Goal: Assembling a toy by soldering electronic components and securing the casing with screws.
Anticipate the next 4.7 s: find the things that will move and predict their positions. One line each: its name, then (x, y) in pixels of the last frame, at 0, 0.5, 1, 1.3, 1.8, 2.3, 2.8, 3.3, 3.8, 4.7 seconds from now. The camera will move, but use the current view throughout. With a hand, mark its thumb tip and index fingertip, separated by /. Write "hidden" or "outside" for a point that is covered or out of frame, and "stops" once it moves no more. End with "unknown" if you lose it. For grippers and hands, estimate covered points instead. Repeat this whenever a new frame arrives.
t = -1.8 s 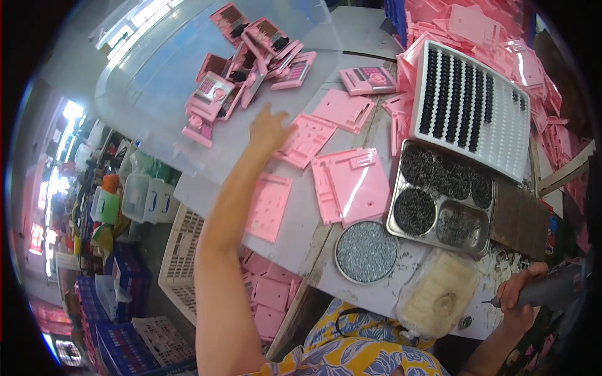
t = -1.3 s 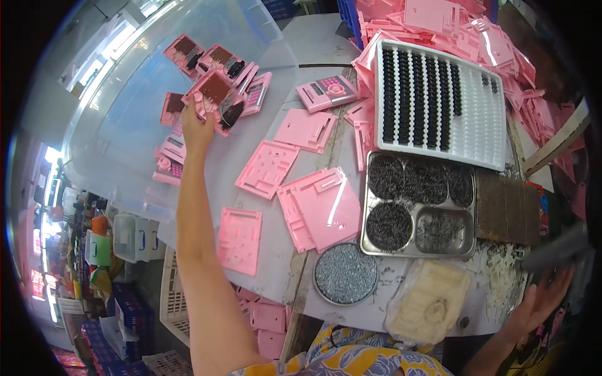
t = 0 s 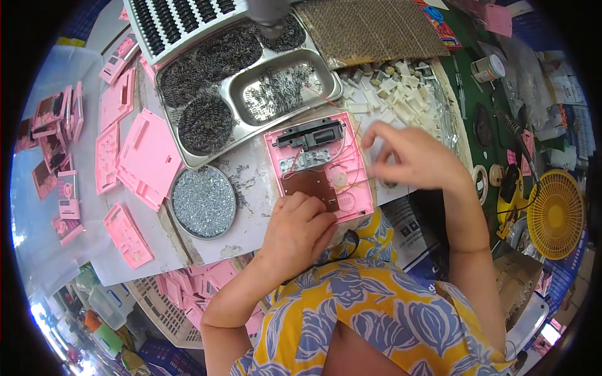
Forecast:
left hand: (332, 228)/(334, 220) (354, 211)/(352, 205) (321, 250)/(326, 239) (291, 236)/(287, 238) (303, 246)/(302, 236) (310, 237)/(309, 228) (305, 239)/(302, 229) (299, 238)/(298, 227) (300, 240)/(298, 229) (276, 76)/(271, 71)
right hand: (376, 173)/(366, 146) (410, 197)/(387, 166) (351, 235)/(341, 217) (318, 245)/(310, 231) (310, 240)/(307, 227) outside outside (352, 204)/(354, 198) (372, 182)/(372, 169) (385, 127)/(388, 116)

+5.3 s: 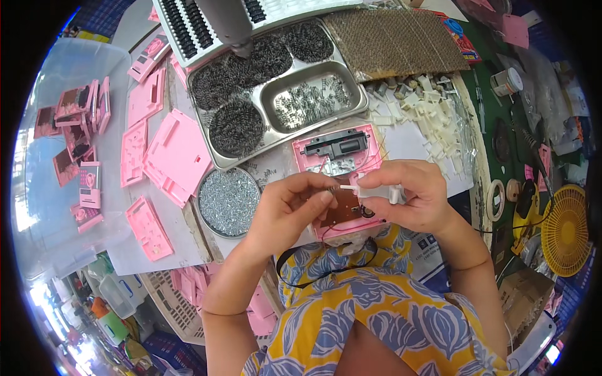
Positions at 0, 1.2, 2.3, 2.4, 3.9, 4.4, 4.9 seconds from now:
white plastic latch: (370, 189) (389, 191) (361, 196) (363, 195) (366, 191) stops
small metal spring: (334, 189) (362, 193) hidden hidden hidden hidden hidden
small silver motor: hidden hidden hidden hidden (438, 144) (418, 190) (413, 189)
left hand: (326, 195)/(333, 187) (352, 215)/(359, 206) (343, 223)/(348, 213) (343, 223)/(347, 213) (350, 73)/(339, 69) (335, 99)/(333, 94) (363, 226)/(371, 217)
right hand: (367, 203)/(363, 184) (400, 199)/(401, 180) (375, 176)/(370, 165) (379, 157)/(372, 146) (437, 158)/(436, 128) (421, 201)/(414, 182) (413, 208)/(404, 183)

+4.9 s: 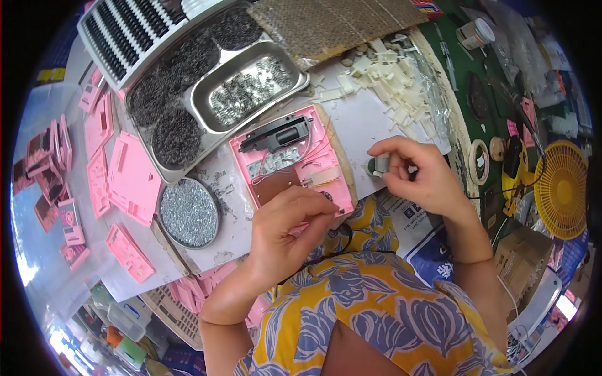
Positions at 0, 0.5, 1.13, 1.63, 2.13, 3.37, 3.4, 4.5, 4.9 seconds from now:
small silver motor: (381, 164) (340, 198) (337, 213) (334, 221) (370, 173) (323, 148) (323, 147) hidden hidden
left hand: (326, 216)/(332, 206) (330, 217)/(318, 197) (321, 221)/(313, 211) (319, 226)/(317, 218) (316, 156)/(312, 150) (266, 175)/(265, 172) (268, 174)/(265, 171) (286, 172)/(283, 162) (281, 173)/(276, 164)
right hand: (383, 186)/(370, 159) (347, 214)/(328, 182) (342, 230)/(330, 189) (347, 229)/(339, 223) (380, 180)/(373, 166) (337, 153)/(328, 140) (338, 153)/(328, 140) (308, 166)/(309, 161) (299, 164)/(300, 160)

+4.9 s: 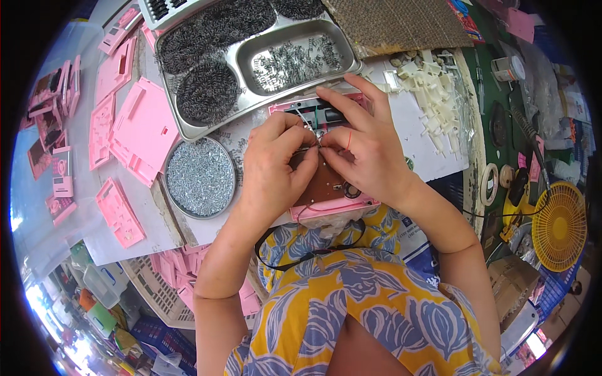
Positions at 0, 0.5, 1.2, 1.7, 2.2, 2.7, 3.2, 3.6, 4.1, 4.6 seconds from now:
black-handled soldering iron: (525, 130) (525, 130) (525, 130) (533, 143) (539, 154) (443, 180) (429, 180) (426, 179) (422, 184) (421, 185)
left hand: (312, 153)/(309, 143) (323, 155)/(329, 143) (272, 160)/(258, 149) (340, 163)/(341, 159) (339, 158)/(340, 154) (346, 149)/(345, 145) stops
right hand: (332, 149)/(335, 144) (356, 156)/(354, 150) (368, 154)/(367, 144) (392, 168)/(395, 160) (536, 150)/(536, 151) (432, 187)/(443, 170) (407, 184)/(419, 166) (404, 183)/(418, 166) (399, 187)/(415, 171) (399, 188)/(415, 172)

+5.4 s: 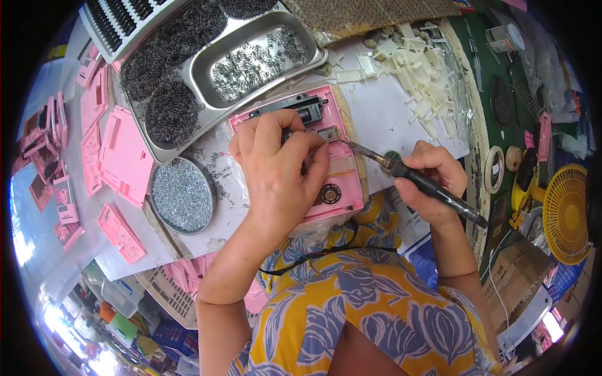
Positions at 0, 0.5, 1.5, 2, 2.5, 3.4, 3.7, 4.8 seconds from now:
black-handled soldering iron: (416, 179) (418, 176) (425, 171) (419, 178) (416, 180) (417, 179) (421, 173) (412, 167)
right hand: (393, 183)/(406, 163) (393, 180)/(407, 161) (404, 176)/(419, 155) (394, 182)/(409, 162) (390, 183)/(404, 162) (393, 183)/(407, 162) (398, 178)/(413, 157) (388, 173)/(399, 152)

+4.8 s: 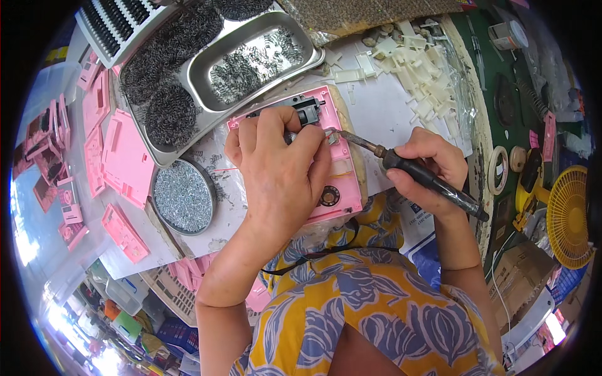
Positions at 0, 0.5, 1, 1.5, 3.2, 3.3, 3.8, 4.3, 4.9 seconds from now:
black-handled soldering iron: (412, 169) (466, 144) (460, 144) (462, 137) (427, 110) (365, 122) (328, 131) (396, 164) (380, 161)
left hand: (322, 147)/(317, 141) (321, 147)/(317, 141) (322, 147)/(318, 139) (284, 181)/(271, 149) (294, 161)/(294, 155) (298, 161)/(299, 153) (297, 155)/(298, 154) (291, 146)/(283, 149) (290, 146)/(281, 148)
right hand: (388, 174)/(399, 154) (456, 155)/(477, 134) (478, 170)/(472, 135) (475, 167)/(473, 128) (396, 153)/(395, 118) (367, 147)/(358, 107) (316, 155)/(310, 118) (392, 179)/(402, 156) (375, 176)/(385, 155)

